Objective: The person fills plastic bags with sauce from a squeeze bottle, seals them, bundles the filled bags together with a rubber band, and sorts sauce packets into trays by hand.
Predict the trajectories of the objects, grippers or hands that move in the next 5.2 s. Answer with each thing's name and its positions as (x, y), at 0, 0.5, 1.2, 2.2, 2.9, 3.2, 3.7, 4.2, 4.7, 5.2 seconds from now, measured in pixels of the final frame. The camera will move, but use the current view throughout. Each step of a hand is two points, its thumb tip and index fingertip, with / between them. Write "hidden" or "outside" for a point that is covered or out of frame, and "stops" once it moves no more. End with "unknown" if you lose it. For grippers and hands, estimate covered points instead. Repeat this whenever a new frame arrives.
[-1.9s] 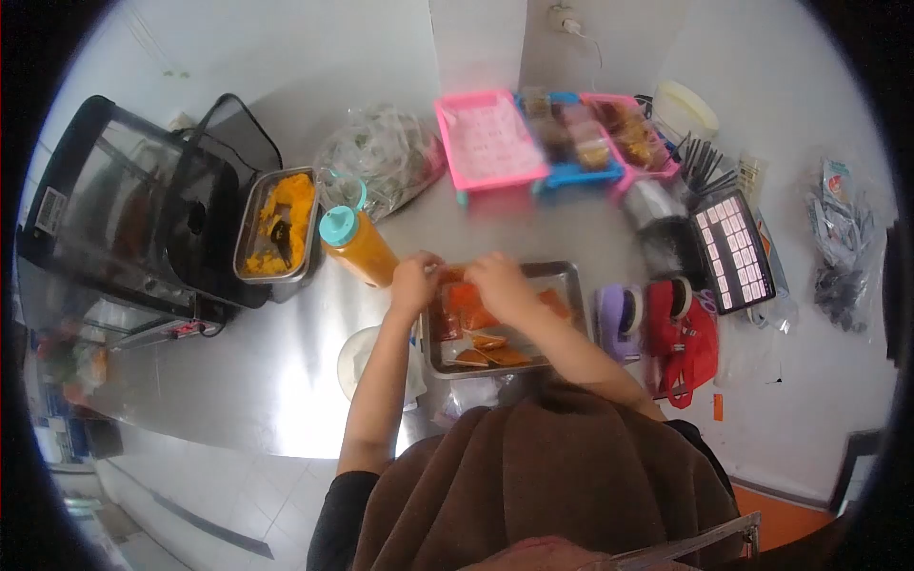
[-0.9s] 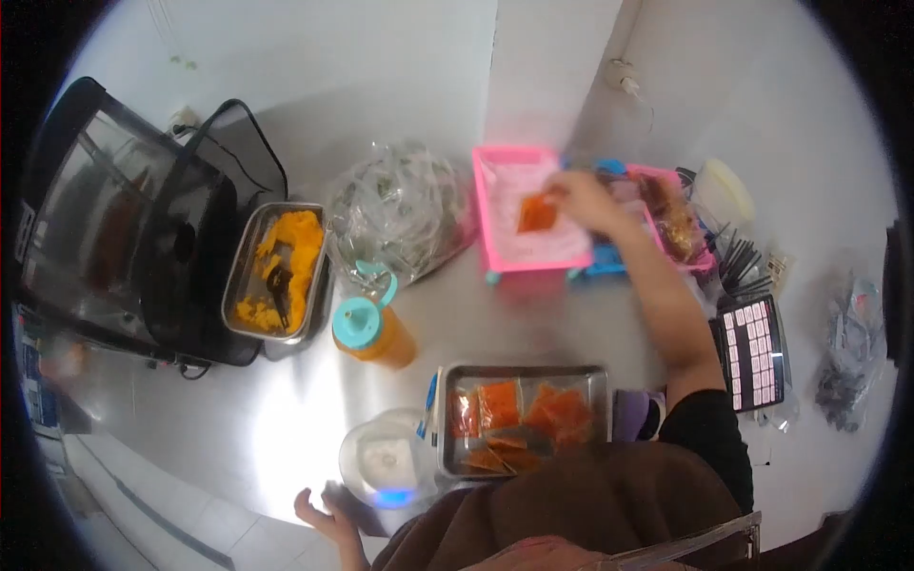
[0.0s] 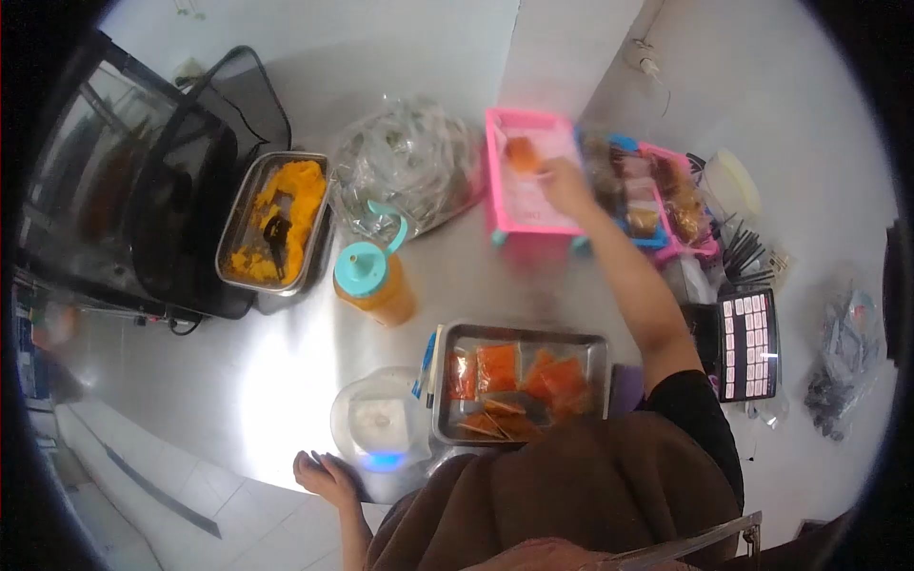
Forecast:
orange sauce packets: (521, 154) (521, 153) (519, 129) (516, 121) stops
bunch of orange sauce packets: (486, 370) (486, 370) (486, 370) (481, 369) (476, 369) (492, 405) (489, 397) (474, 411) (474, 395) (479, 391)
left hand: (323, 458)/(304, 455) (323, 456)/(305, 454) (322, 451)/(312, 454) (323, 457)/(304, 454) (374, 457)/(360, 444) (473, 428)/(479, 402) (469, 413)/(470, 409) (453, 430)/(460, 424) (473, 413)/(478, 408) (466, 414)/(474, 410)
right hand: (539, 182)/(538, 171) (543, 173)/(539, 167) (530, 116)/(528, 114) (498, 371)/(491, 359) (494, 405)/(495, 399) (517, 430)/(515, 423) (522, 407)/(519, 401) (502, 365)/(496, 347) (488, 401)/(487, 398) (563, 364)/(567, 355)

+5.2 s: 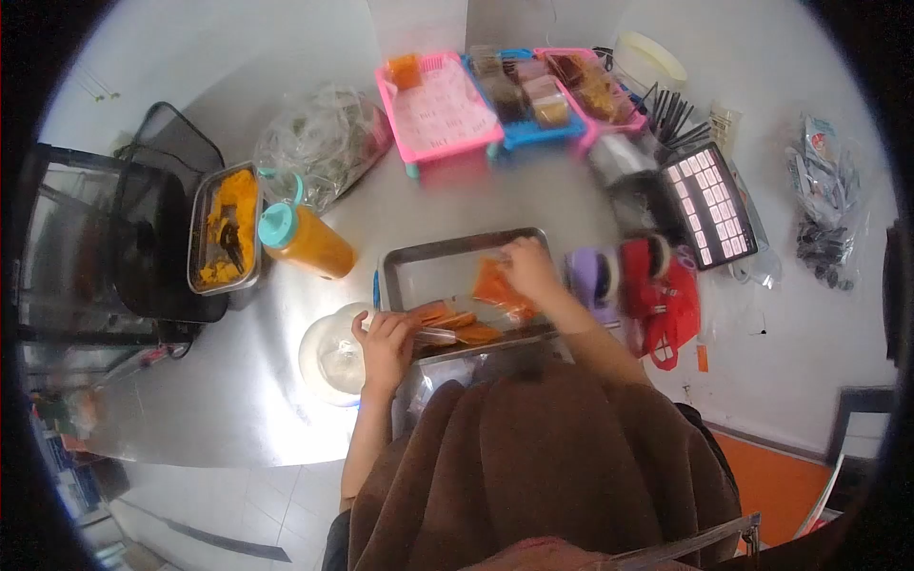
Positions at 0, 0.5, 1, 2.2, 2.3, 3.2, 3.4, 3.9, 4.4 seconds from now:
bunch of orange sauce packets: (430, 313) (427, 317) (428, 317) (431, 318) (432, 318) (431, 319) (431, 318) (419, 310) (417, 215)
bunch of orange sauce packets: (498, 284) (496, 288) (497, 287) (466, 285) stops
left hand: (412, 331)/(416, 324) (404, 335)/(411, 329) (405, 334)/(411, 328) (407, 338)/(412, 330) (408, 336)/(412, 332) (407, 335)/(409, 330) (406, 330)/(408, 326) (410, 322)/(393, 304) (287, 406)/(268, 409)
right hand: (504, 265)/(506, 255) (503, 278)/(504, 260) (519, 289)/(527, 262) (526, 296)/(528, 289) (526, 296)/(529, 287) (531, 299)/(533, 292) (483, 277)/(483, 271) (430, 315)/(430, 306) (427, 190)/(425, 186)

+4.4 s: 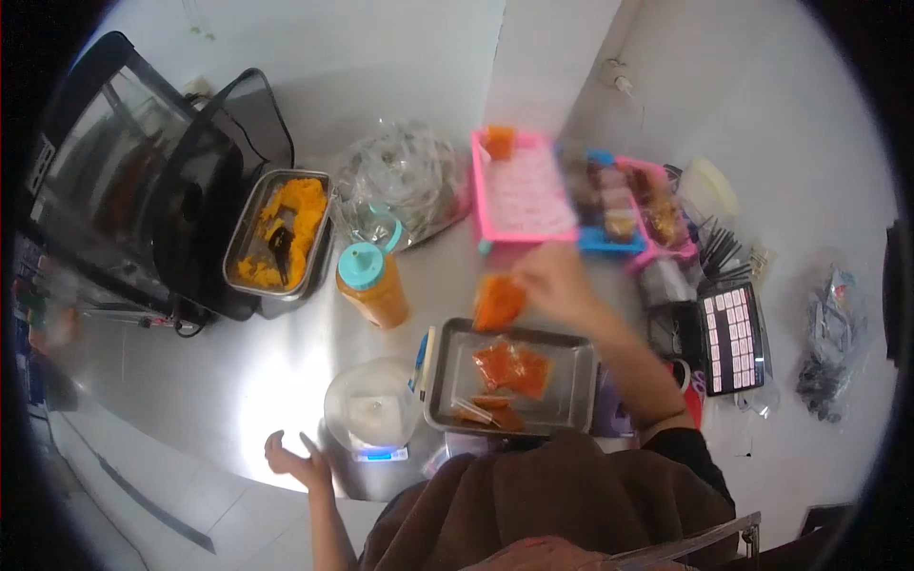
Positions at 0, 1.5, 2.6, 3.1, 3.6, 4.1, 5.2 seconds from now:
bunch of orange sauce packets: (498, 301) (500, 153) stops
bunch of orange sauce packets: (511, 368) (498, 364) (527, 367) (527, 365) (526, 363) (524, 376) (533, 142)
right hand: (519, 284)/(517, 278) (503, 357)/(516, 344) (536, 363)/(553, 344) (538, 363)/(557, 348) (540, 353)/(547, 347) (538, 372)/(539, 373) (543, 134)/(542, 129)

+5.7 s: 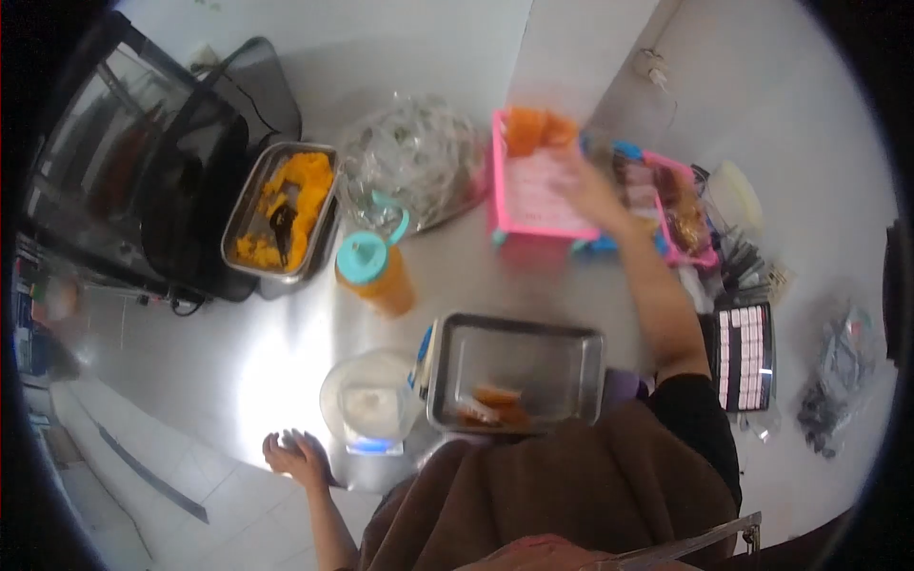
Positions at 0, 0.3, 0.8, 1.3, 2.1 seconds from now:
small pile of orange sauce packets: (494, 408) (494, 408) (489, 406) (492, 422) (555, 315)
shallow steel tray: (517, 375) (517, 375) (517, 375) (517, 375) (588, 307)
left hand: (295, 435)/(276, 435) (296, 439)/(277, 436) (292, 445)/(274, 440) (431, 462)/(431, 452) (537, 326)/(546, 327)
right hand: (551, 187)/(553, 154) (528, 437)/(532, 387) (514, 428)/(515, 422) (527, 446)/(534, 428) (550, 518)/(559, 506)

